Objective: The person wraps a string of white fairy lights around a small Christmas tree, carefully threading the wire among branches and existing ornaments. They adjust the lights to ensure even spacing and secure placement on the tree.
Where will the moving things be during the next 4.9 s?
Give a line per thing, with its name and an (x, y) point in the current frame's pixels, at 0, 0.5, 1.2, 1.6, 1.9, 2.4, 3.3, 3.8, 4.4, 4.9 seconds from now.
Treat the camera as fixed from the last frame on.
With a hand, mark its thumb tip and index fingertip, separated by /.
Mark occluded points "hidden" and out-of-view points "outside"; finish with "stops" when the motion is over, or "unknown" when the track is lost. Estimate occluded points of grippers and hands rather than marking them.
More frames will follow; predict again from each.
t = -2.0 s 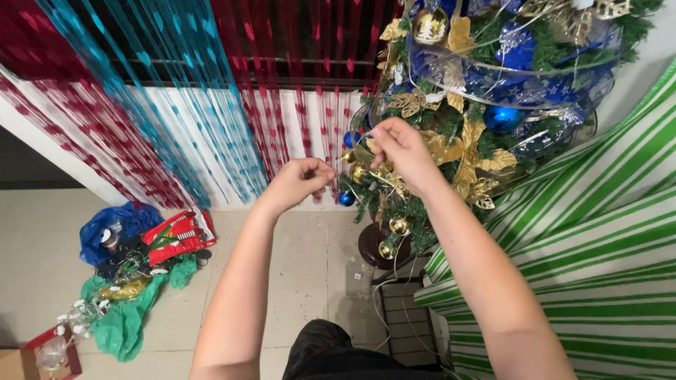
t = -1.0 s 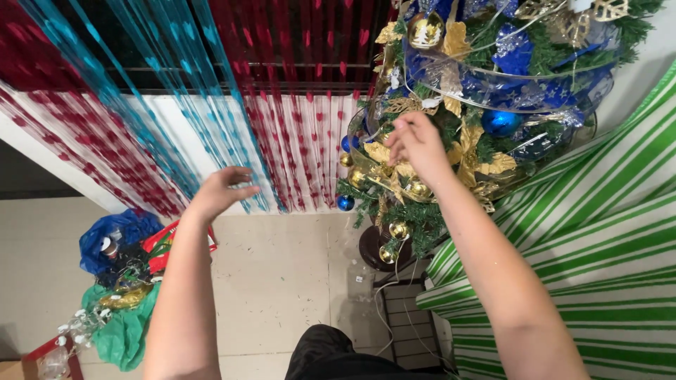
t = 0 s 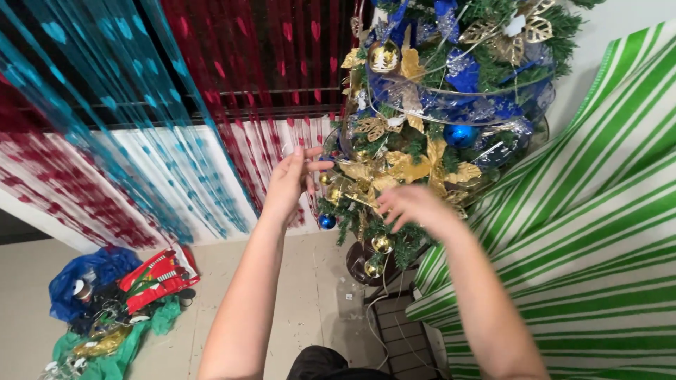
thin clear fairy light string: (343, 165) (329, 175) (351, 168) (349, 155) (357, 155) (348, 156) (333, 155) (319, 147) (328, 152) (326, 148)
left hand: (298, 148)/(321, 150) (294, 155)/(316, 155) (306, 191)/(288, 166) (333, 203)/(309, 151) (334, 190)/(330, 162) (330, 188)/(339, 184) (318, 178)/(302, 135) (319, 180)/(303, 132) (306, 171)/(284, 139) (293, 152)/(295, 146)
right hand: (386, 189)/(381, 199) (348, 202)/(341, 201) (385, 171)/(378, 170) (372, 163)/(364, 162) (381, 148)/(374, 149) (373, 129)/(366, 128) (354, 155)/(349, 145) (321, 141)/(329, 125) (412, 103)/(396, 100) (422, 166)/(409, 168)

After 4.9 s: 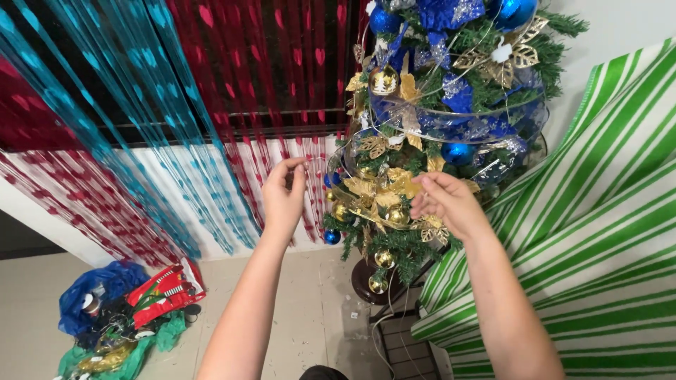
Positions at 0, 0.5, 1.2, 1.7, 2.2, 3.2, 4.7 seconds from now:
thin clear fairy light string: (333, 164) (316, 200) (326, 186) (330, 184) (360, 167) (340, 172) (330, 182)
left hand: (302, 167)/(303, 161) (314, 170)/(316, 167) (321, 171)/(325, 168) (317, 169)/(321, 165) (306, 161)/(309, 158) (315, 167)/(316, 165) (297, 157)/(300, 154)
right hand: (426, 181)/(413, 183) (365, 188)/(355, 167) (350, 185)/(345, 183) (362, 181)/(354, 183) (432, 165)/(426, 167) (373, 193)/(372, 183) (360, 215)/(361, 212)

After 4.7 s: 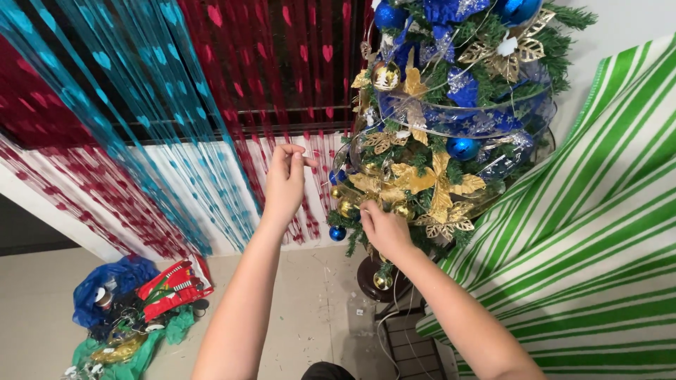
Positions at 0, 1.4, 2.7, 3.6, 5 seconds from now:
thin clear fairy light string: (333, 179) (331, 166) (328, 180) (348, 154) (328, 183)
left hand: (298, 154)/(302, 151) (317, 161)/(320, 158) (319, 157)/(323, 154) (326, 159)/(327, 156) (283, 137)/(285, 135)
right hand: (362, 213)/(364, 209) (338, 184)/(345, 167) (332, 190)/(329, 190) (385, 151)/(375, 152) (369, 233)/(370, 236)

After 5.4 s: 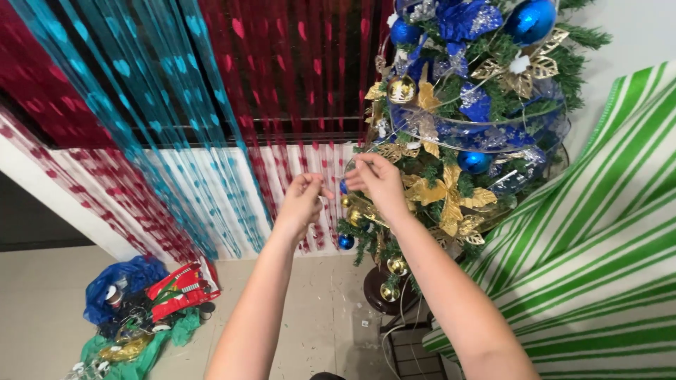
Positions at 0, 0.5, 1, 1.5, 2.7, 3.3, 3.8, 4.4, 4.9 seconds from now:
thin clear fairy light string: (338, 171) (335, 167) (348, 167) (357, 156) (326, 138) (355, 166) (332, 194) stops
left hand: (318, 179)/(321, 179) (324, 172)/(330, 162) (348, 172)/(358, 157) (340, 167)/(344, 163) (242, 222)/(250, 219) (344, 203)/(346, 188) (322, 195)/(324, 184) (315, 195)/(322, 190) (312, 214)/(313, 201)
right hand: (360, 164)/(354, 161) (386, 145)/(352, 171) (363, 170)/(350, 168) (384, 156)/(377, 152) (406, 123)/(398, 124) (392, 122)/(384, 124) (364, 187)/(350, 158) (356, 188)/(348, 188) (361, 196)/(357, 187)

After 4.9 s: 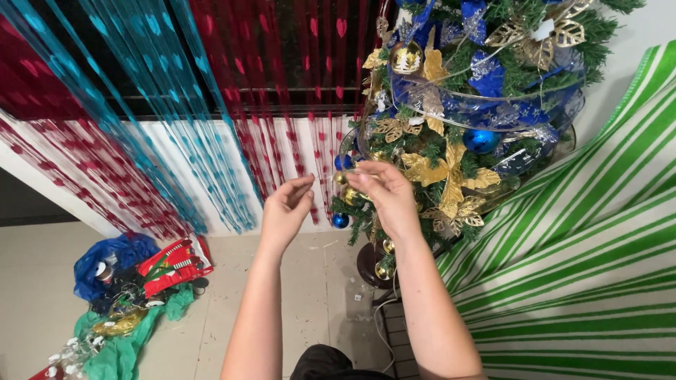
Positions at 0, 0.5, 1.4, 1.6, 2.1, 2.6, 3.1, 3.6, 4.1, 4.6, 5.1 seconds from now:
thin clear fairy light string: (333, 175) (336, 177) (323, 161) (326, 151) (334, 160) (339, 148) (327, 142) (332, 153) (320, 150) (322, 146) (320, 154)
left hand: (311, 193)/(312, 179) (322, 183)/(318, 174) (280, 122)/(282, 119) (298, 132)/(301, 128) (302, 162)/(303, 149) (333, 172)/(325, 147) (316, 159)/(300, 128) (323, 164)/(310, 137) (278, 146)/(274, 139) (269, 157)/(265, 142) (244, 137)/(275, 164)
right hand: (363, 176)/(359, 166) (359, 190)/(360, 177) (358, 201)/(353, 198) (350, 168)/(349, 155) (380, 135)/(371, 132) (383, 128)/(370, 126) (380, 136)/(357, 133) (336, 176)/(330, 165) (365, 165)/(359, 158) (376, 153)/(372, 148) (376, 160)/(371, 154)

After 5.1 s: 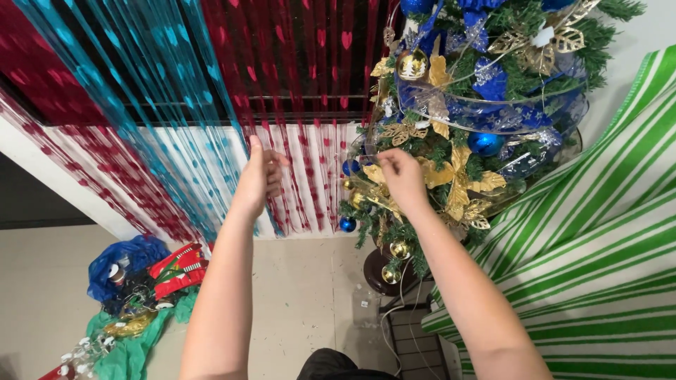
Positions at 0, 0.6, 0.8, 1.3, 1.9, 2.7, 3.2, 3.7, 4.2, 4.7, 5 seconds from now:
thin clear fairy light string: (327, 156) (332, 154) (340, 169) (328, 156) (335, 163) (310, 146) (319, 156) (364, 156) (463, 102) (499, 83) (505, 79)
left hand: (254, 139)/(284, 166) (307, 193)/(294, 157) (340, 193)/(330, 159) (295, 156)/(314, 175) (324, 163)/(316, 170) (257, 149)/(257, 152) (266, 165)/(265, 156) (375, 122)/(380, 127) (483, 50)/(490, 52) outside/(544, 24) outside
right hand: (381, 163)/(377, 157) (386, 149)/(375, 155) (373, 148)/(358, 154) (362, 163)/(351, 144) (363, 155)/(343, 155) (403, 141)/(378, 141) (392, 139)/(370, 148) (355, 191)/(353, 200) (407, 172)/(403, 134) (503, 114)/(484, 122) (511, 113)/(504, 128)

